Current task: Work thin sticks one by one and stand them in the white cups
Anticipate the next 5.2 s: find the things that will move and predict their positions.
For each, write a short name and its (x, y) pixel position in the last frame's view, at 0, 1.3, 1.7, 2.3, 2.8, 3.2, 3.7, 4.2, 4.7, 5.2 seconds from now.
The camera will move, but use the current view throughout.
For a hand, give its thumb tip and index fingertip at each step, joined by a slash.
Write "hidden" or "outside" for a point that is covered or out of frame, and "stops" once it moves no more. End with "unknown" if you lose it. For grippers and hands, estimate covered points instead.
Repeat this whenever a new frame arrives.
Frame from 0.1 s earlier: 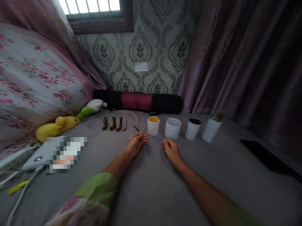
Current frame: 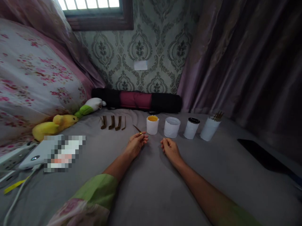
thin golden stick with bent tip: (139, 131) (150, 123) (157, 124) (164, 133) (166, 135) (167, 136) (169, 136) (168, 138) (170, 142) (170, 142)
left hand: (145, 135)/(146, 133) (150, 142)/(154, 139) (151, 144)/(156, 141) (152, 147)/(156, 143) (152, 148)/(156, 144) (153, 146)/(157, 144) (156, 148)/(158, 143) (156, 147)/(158, 145) stops
right hand: (164, 138)/(161, 144) (163, 139)/(160, 143) (163, 139)/(161, 141) (162, 141)/(160, 138) (161, 139)/(160, 138) (163, 139)/(161, 138) (165, 138)/(164, 138) (165, 139)/(164, 139) (184, 133)/(181, 134) (190, 133)/(187, 133)

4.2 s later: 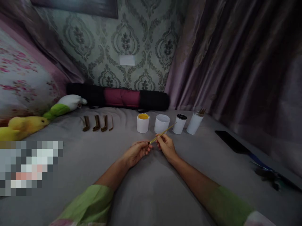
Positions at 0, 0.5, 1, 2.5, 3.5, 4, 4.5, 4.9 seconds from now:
thin golden stick with bent tip: (161, 134) (163, 138) (163, 138) (200, 118) (221, 104) (219, 105) (209, 110) (204, 115)
right hand: (158, 136)/(156, 136) (176, 129)/(172, 130) (181, 128)/(178, 129) (228, 113)/(225, 113) (249, 91)/(243, 93) (238, 91)/(233, 94) (223, 96)/(221, 97) (213, 102)/(211, 104)

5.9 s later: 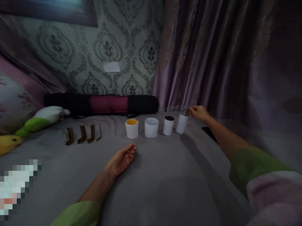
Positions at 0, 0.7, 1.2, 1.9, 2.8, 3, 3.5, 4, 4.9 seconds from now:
left hand: (133, 147)/(135, 145) (133, 147)/(135, 145) (132, 146)/(134, 145) (131, 145)/(133, 145) (132, 146)/(133, 145) (132, 145)/(133, 145) (127, 141)/(128, 141) (115, 136)/(115, 136) (97, 137)/(99, 136)
right hand: (190, 110)/(188, 112) (191, 109)/(189, 111) (198, 105)/(194, 107) (175, 119)/(174, 121) (146, 139)/(146, 144) stops

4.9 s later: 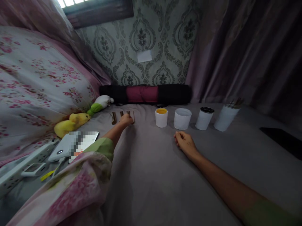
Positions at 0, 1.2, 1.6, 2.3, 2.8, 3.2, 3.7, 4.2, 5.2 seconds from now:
thin golden stick with bent tip: (134, 117) hidden (139, 119) (145, 122) (146, 122) (150, 120) (159, 114) (171, 118) (177, 130)
right hand: (176, 132)/(174, 138) (176, 132)/(174, 138) (176, 132)/(174, 138) (176, 132)/(174, 138) (176, 132)/(174, 138) (176, 132)/(174, 137) (176, 131)/(174, 136) (176, 132)/(173, 133) (175, 134)/(173, 132)

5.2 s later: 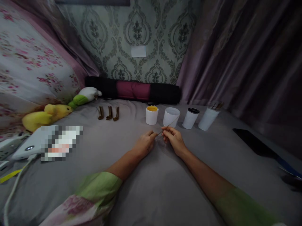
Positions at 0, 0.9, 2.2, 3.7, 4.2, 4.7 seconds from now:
thin golden stick with bent tip: (166, 127) (172, 127) (167, 128) (183, 117) (206, 103) (232, 88)
left hand: (155, 139)/(160, 137) (157, 138)/(159, 134) (157, 135)/(158, 134) (147, 129)/(151, 129) stops
right hand: (164, 131)/(162, 129) (166, 129)/(165, 129) (177, 122)/(173, 124) (204, 106)/(201, 108) unknown

